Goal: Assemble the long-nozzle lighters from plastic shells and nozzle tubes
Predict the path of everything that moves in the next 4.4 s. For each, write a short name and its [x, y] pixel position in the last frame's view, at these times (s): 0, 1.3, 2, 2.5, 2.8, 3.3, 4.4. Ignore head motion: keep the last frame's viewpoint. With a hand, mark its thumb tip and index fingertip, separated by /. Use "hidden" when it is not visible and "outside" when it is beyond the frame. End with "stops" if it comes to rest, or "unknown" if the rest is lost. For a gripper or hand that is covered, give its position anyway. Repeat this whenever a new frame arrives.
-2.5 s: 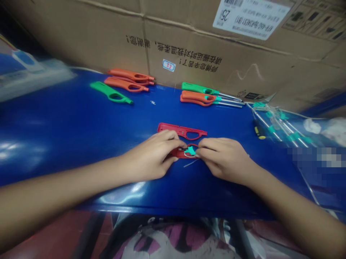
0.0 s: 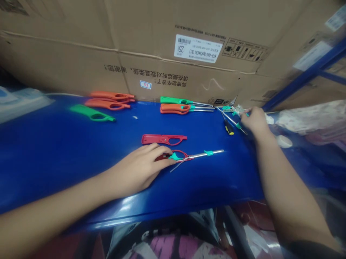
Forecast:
clear lighter fuel tank: [243, 112] [157, 157] [159, 160] stops
left hand: [161, 166]/[178, 163] [170, 160]/[170, 155] [170, 162]/[174, 158] stops
right hand: [238, 113]/[239, 114] [179, 160]/[181, 161] [179, 158]/[180, 159] stops

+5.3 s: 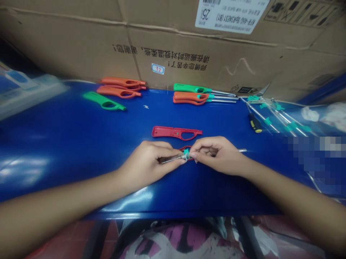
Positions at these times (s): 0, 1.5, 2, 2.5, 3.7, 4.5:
clear lighter fuel tank: [171, 158] [173, 158] [177, 157] [177, 157] [178, 156] [171, 158]
left hand: [184, 162]/[189, 158] [184, 161]/[186, 158] [184, 160]/[188, 156] [184, 161]/[188, 157] [184, 160]/[187, 160] [178, 162]/[180, 159]
right hand: [189, 156]/[191, 159] [189, 152]/[191, 155] [189, 151]/[191, 153] [188, 153]/[191, 154] [188, 151]/[190, 155] [193, 144]/[193, 150]

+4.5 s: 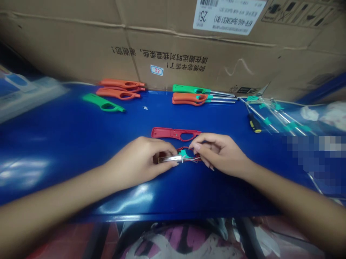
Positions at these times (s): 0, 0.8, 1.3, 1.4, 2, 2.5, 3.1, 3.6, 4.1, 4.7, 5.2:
red lighter body with metal nozzle and green trigger: [187, 155] [180, 156] [178, 156] [178, 157] [180, 155] [181, 153] [185, 152] stops
clear lighter fuel tank: [170, 159] [160, 158] [161, 159] [161, 159] [166, 158] [168, 156] hidden hidden hidden hidden hidden
left hand: [178, 163]/[179, 160] [159, 162]/[163, 159] [162, 160]/[165, 159] [164, 160]/[165, 160] [166, 159]/[169, 159] [167, 158]/[171, 157] [174, 166]/[186, 160] [175, 165]/[186, 160] [176, 162]/[185, 159] stops
right hand: [193, 146]/[192, 151] [191, 167]/[181, 153] [195, 171]/[179, 162] [195, 174]/[180, 164] [191, 161]/[189, 159] [196, 160]/[190, 158] [196, 159]/[191, 157] [195, 157]/[191, 157] [194, 156]/[190, 157] [192, 161]/[182, 154] [201, 152]/[186, 142]

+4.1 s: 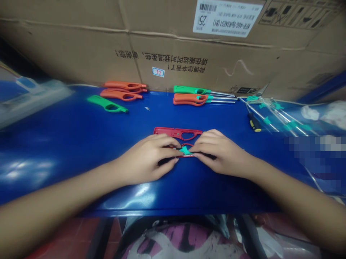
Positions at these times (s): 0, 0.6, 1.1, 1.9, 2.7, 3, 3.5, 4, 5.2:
red plastic shell half: [178, 134] [178, 134] [178, 133] [194, 121] [188, 140] [186, 144] [185, 148] stops
left hand: [177, 160]/[186, 157] [177, 158]/[184, 158] [177, 158]/[184, 156] [177, 154]/[181, 142] [178, 149]/[183, 135] [175, 152]/[178, 143] [172, 157]/[172, 149] [172, 156]/[173, 148] [172, 156]/[176, 148]
right hand: [195, 155]/[190, 155] [193, 159]/[183, 152] [201, 150]/[187, 141] [208, 129]/[208, 130] [202, 144]/[195, 130] [197, 153]/[191, 139] [196, 156]/[191, 144] stops

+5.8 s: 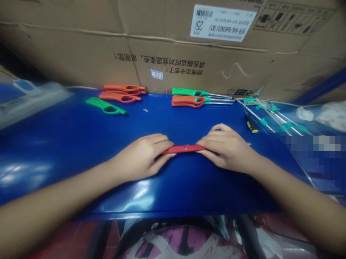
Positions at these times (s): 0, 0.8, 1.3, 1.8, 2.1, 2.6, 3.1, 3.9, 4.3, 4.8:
red lighter body with metal nozzle and green trigger: [188, 150] [193, 143] [190, 138] [191, 146] [191, 147] [188, 142] [184, 133] [182, 142] [182, 147] [184, 140]
red plastic shell half: [184, 147] [187, 141] [185, 133] [186, 144] [186, 145] [182, 141] [178, 133] [176, 141] [176, 147] [178, 139]
left hand: [174, 154]/[176, 151] [170, 150]/[178, 143] [170, 138]/[171, 135] [179, 155]/[184, 142] [176, 154]/[182, 144] [172, 151]/[178, 141] [170, 143]/[177, 132] [177, 150]/[175, 154] [174, 156]/[181, 149] [176, 146]/[180, 137]
right hand: [200, 150]/[195, 149] [204, 145]/[204, 140] [205, 140]/[203, 136] [198, 150]/[193, 141] [198, 150]/[195, 144] [205, 142]/[199, 140] [213, 128]/[211, 124] [208, 141]/[201, 139] [205, 147]/[200, 148] [207, 137]/[200, 133]

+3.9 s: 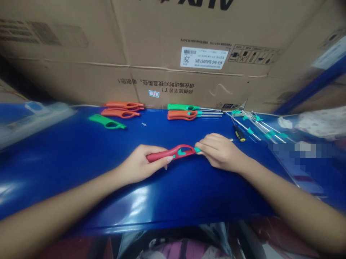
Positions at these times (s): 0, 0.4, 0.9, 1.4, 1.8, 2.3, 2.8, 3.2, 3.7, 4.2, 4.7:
red lighter body with metal nozzle and green trigger: [177, 153] [178, 157] [179, 150] [179, 150] [179, 150] [184, 149] [187, 150] [187, 145] [190, 149] [191, 152] [189, 154]
red plastic shell half: [172, 152] [172, 157] [173, 150] [174, 149] [175, 148] [180, 148] [183, 148] [182, 142] [184, 147] [185, 151] [184, 153]
left hand: [173, 159]/[172, 164] [171, 166]/[176, 159] [171, 156]/[176, 148] [172, 154]/[170, 145] [170, 154]/[170, 149] [171, 156]/[173, 148] [169, 157]/[173, 148] [167, 148]/[168, 138] [171, 158]/[172, 139] [174, 162]/[175, 143] [174, 159]/[176, 151]
right hand: [201, 151]/[194, 149] [198, 156]/[194, 158] [200, 147]/[194, 144] [197, 148]/[194, 146] [196, 152]/[196, 149] [195, 152]/[197, 149] [198, 152]/[201, 149] [198, 148]/[197, 147] [201, 145]/[205, 152] [191, 160]/[189, 150] [189, 163]/[187, 155]

